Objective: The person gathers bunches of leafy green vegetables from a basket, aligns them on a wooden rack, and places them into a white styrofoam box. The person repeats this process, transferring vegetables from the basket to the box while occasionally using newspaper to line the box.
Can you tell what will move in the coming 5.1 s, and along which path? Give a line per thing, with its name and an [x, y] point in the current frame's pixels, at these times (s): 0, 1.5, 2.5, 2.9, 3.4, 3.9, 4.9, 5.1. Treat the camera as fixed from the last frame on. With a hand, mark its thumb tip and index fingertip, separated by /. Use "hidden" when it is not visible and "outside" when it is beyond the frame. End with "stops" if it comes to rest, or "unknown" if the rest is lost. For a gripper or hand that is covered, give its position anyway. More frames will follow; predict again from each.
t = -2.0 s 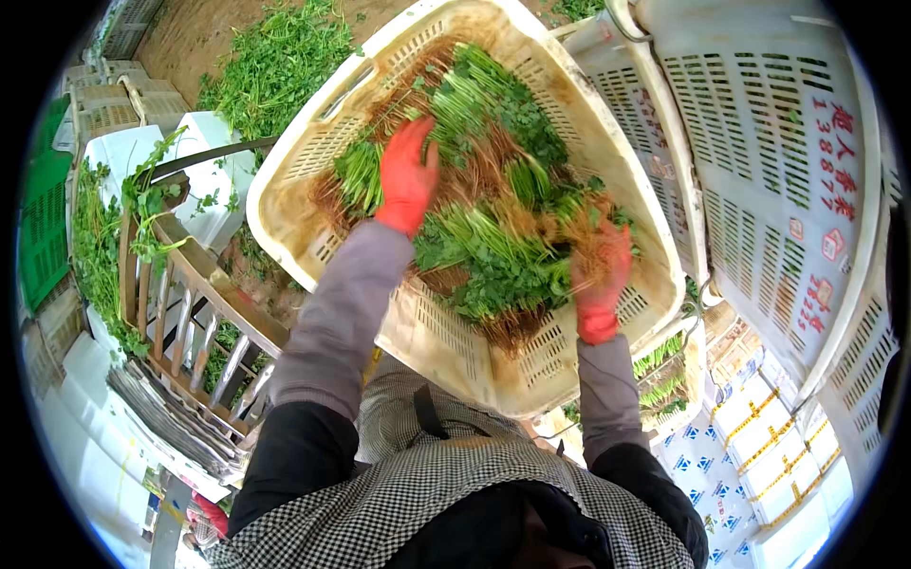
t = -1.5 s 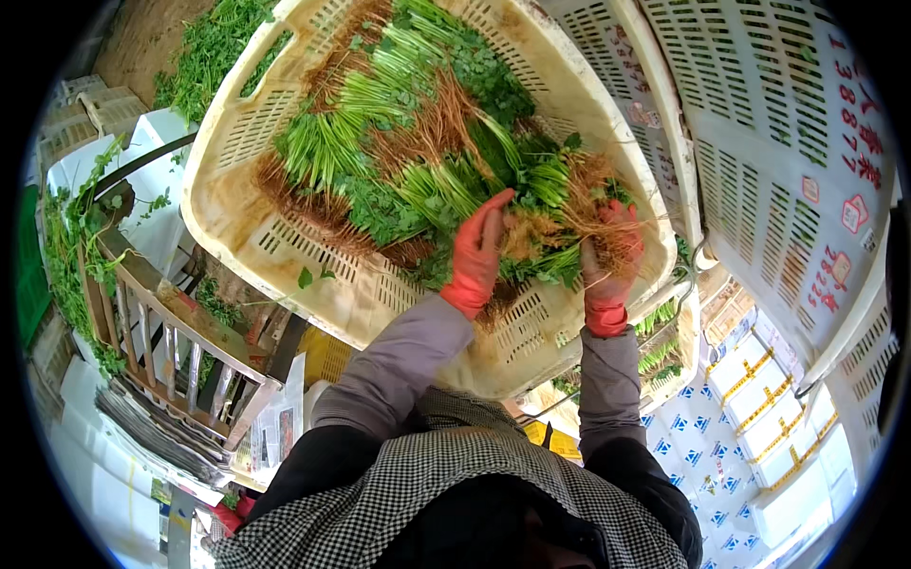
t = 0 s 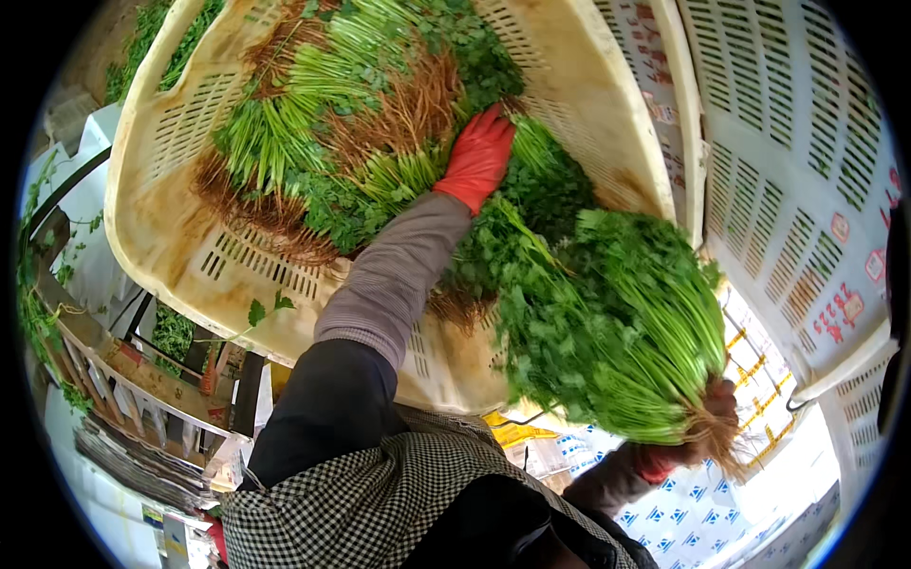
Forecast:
large bunch of cilantro with roots: [619, 327] [653, 489] [154, 343] [144, 383] [144, 387] [153, 377] [142, 384] [142, 384]
left hand: [502, 145]/[515, 125] [360, 447]/[305, 364] [136, 437]/[133, 409] [145, 459]/[133, 430] [123, 474]/[106, 469] [139, 441]/[123, 433] [157, 415]/[127, 392] [147, 425]/[114, 404]
right hand: [699, 398]/[703, 382] [731, 532]/[726, 531] [45, 276]/[83, 246] [104, 446]/[77, 369] [107, 368]/[105, 291] [84, 373]/[90, 282] unknown

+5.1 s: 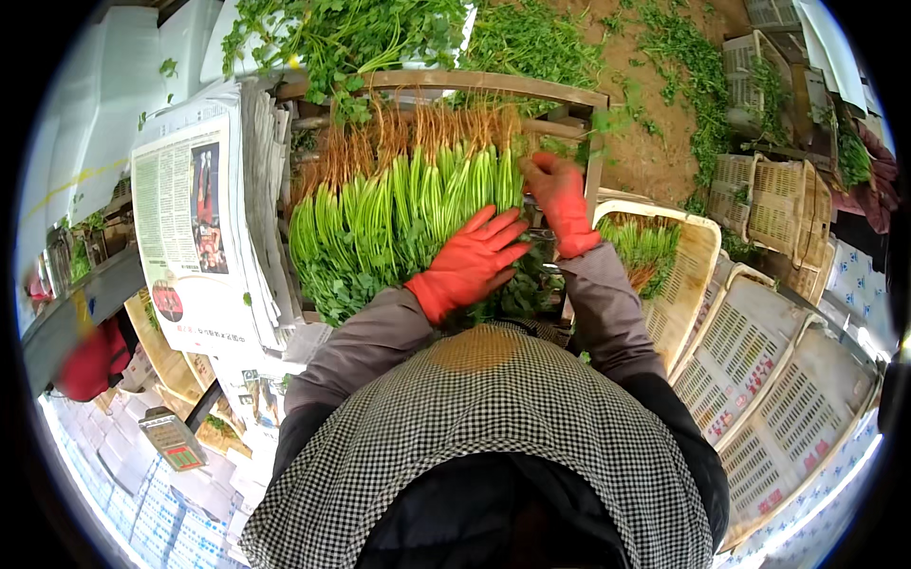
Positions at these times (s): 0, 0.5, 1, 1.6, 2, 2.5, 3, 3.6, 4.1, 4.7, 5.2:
large bunch of cilantro with roots: [410, 213] [410, 213] [410, 213] [410, 213] [413, 223] [409, 227] [402, 234] [416, 229] stops
left hand: [509, 267]/[531, 237] [508, 238]/[530, 215] [504, 243]/[529, 213] [499, 254]/[523, 222] [487, 236]/[489, 196] [420, 216]/[402, 177] [464, 204]/[436, 158] [447, 186]/[439, 159] [466, 201]/[457, 180] [435, 193]/[401, 163] [416, 209]/[386, 187]
right hand: [530, 162]/[532, 158] [687, 151]/[668, 130] [530, 120]/[532, 124] [490, 139]/[505, 118] [534, 142]/[526, 129] [455, 138]/[458, 132] [463, 171]/[447, 141] [474, 178]/[469, 169] [469, 175]/[464, 160] [477, 151]/[467, 129] [468, 141]/[455, 124]

